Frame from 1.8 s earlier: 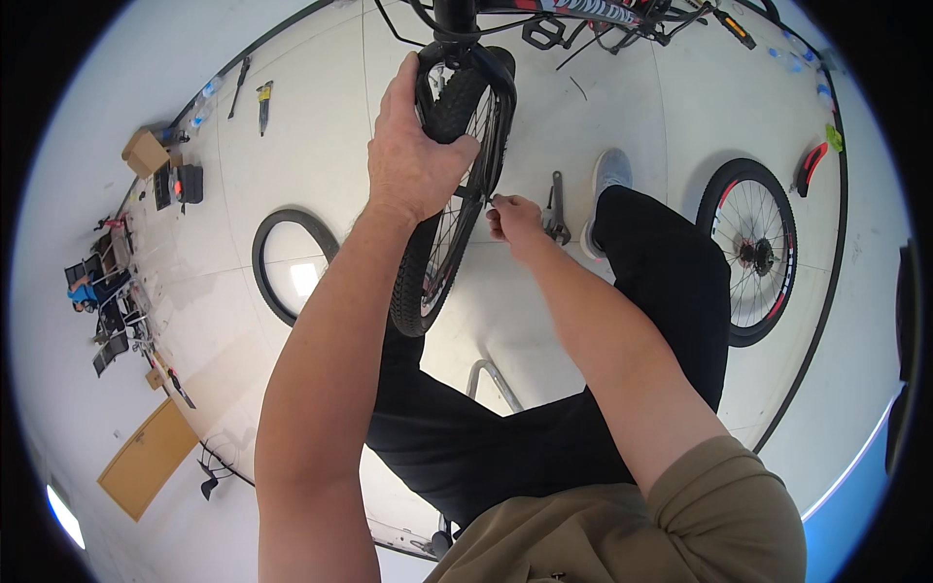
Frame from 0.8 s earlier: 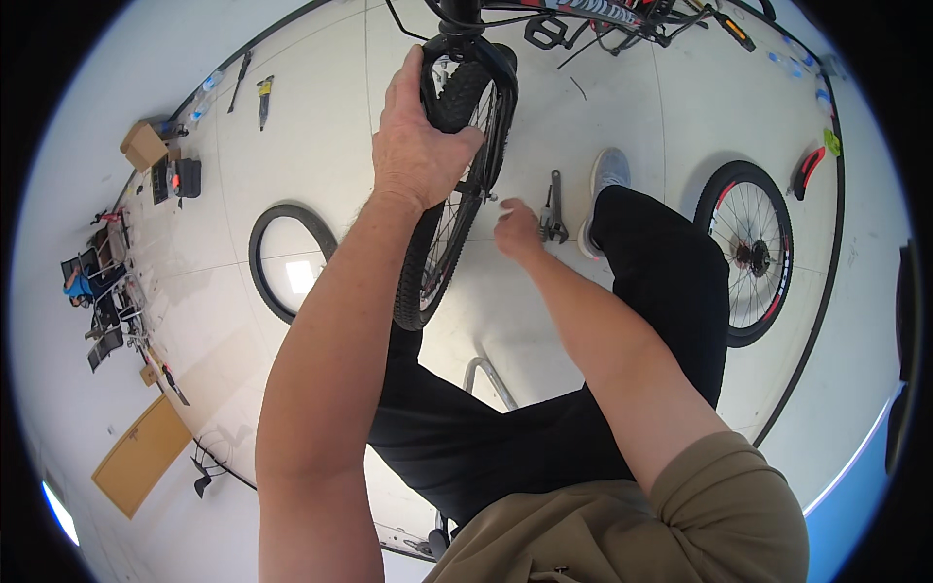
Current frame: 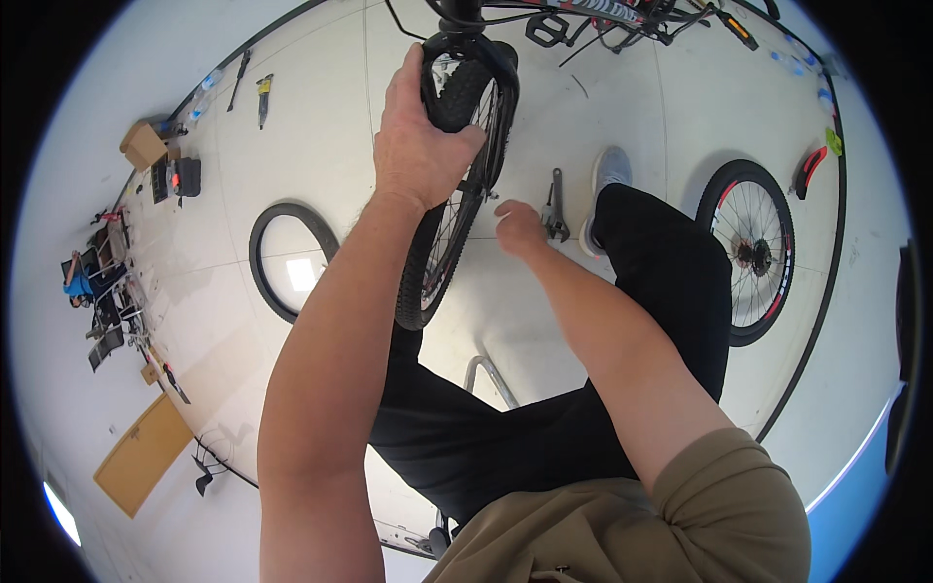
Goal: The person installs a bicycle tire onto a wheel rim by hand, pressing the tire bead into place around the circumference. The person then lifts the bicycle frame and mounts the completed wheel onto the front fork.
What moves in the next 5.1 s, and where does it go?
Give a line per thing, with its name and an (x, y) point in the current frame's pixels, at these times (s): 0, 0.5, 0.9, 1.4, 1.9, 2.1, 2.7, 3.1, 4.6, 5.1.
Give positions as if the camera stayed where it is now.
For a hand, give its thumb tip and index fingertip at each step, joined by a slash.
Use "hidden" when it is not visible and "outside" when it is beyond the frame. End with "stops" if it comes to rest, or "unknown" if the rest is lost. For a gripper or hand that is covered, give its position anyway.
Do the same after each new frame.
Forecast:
black bicycle frame with fork and handlebar: (461, 12) (466, 12) (467, 13) (465, 21) (466, 27) (470, 27) (471, 30) (484, 11) outside outside
left hand: (469, 126)/(412, 50) (471, 127)/(413, 50) (469, 128)/(412, 51) (468, 126)/(412, 50) (472, 128)/(414, 52) (476, 130)/(418, 52) (473, 127)/(414, 51) (483, 123)/(423, 45) (465, 117)/(422, 75) (437, 169)/(444, 186)
right hand: (504, 218)/(499, 209) (498, 187)/(494, 201) (498, 181)/(493, 202) (499, 181)/(494, 198) (498, 182)/(494, 196) (498, 182)/(494, 198) (495, 183)/(492, 199) (496, 184)/(494, 201) (458, 42)/(489, 54) (458, 33)/(492, 39)

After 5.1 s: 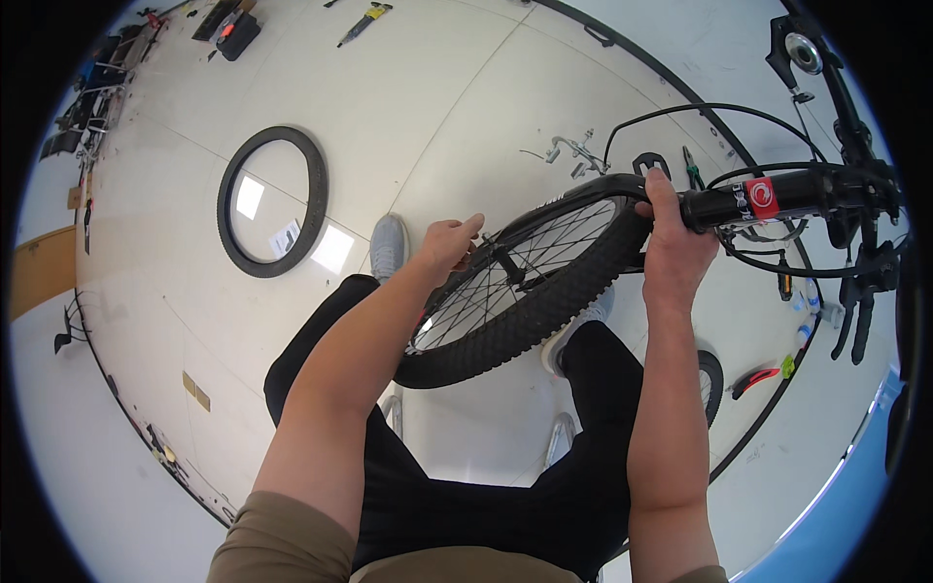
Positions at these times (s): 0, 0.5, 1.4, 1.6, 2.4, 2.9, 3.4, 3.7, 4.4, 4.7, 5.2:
bicycle front wheel with knobby black tire: (516, 278) (519, 272) (519, 276) (518, 277) (520, 278) (518, 278) (518, 278) (517, 278) (516, 280) (495, 276) (496, 277)
black bicycle frame with fork and handlebar: (755, 200) (749, 182) (752, 185) (754, 185) (757, 189) (757, 186) (756, 184) (756, 183) (757, 188) (775, 210) (782, 212)
left hand: (482, 223)/(475, 240) (488, 226)/(484, 235) (483, 238)/(483, 232) (486, 236)/(485, 234) (488, 227)/(483, 235) (491, 232)/(484, 238) (490, 227)/(485, 235) (488, 235)/(483, 238) (543, 296)/(531, 252) (573, 354)/(583, 264) (580, 356)/(587, 265)
right hand: (652, 171)/(655, 188) (650, 160)/(649, 181) (650, 163)/(648, 185) (650, 163)/(648, 185) (651, 163)/(650, 185) (650, 164)/(656, 180) (649, 161)/(652, 182) (648, 162)/(653, 181) (651, 166)/(658, 181) (672, 178)/(680, 190) (695, 183)/(689, 190)

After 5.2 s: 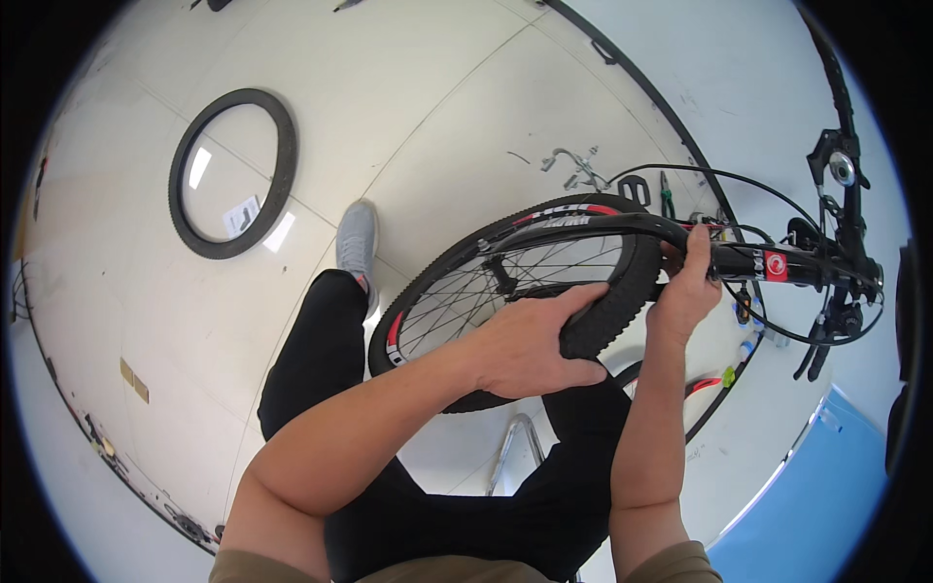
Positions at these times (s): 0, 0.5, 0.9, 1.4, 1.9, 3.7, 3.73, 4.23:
bicycle front wheel with knobby black tire: (510, 291) (526, 290) (533, 294) (541, 307) (546, 312) (584, 325) stops
black bicycle frame with fork and handlebar: (768, 265) (761, 268) (759, 268) (759, 273) (761, 274) (703, 237) stops
small metal axle nut: (483, 246) (483, 246) (483, 246) (483, 246) (483, 246) (480, 274) stops
left hand: (595, 377)/(597, 288) (595, 385)/(592, 292) (592, 389)/(594, 298) (599, 401)/(597, 315) (607, 406)/(602, 326) (464, 260)/(457, 268) stops
right hand: (700, 227)/(687, 229) (689, 230)/(683, 232) (688, 230)/(676, 238) (691, 235)/(677, 241) (688, 240)/(682, 247) (667, 226)/(654, 247) stops

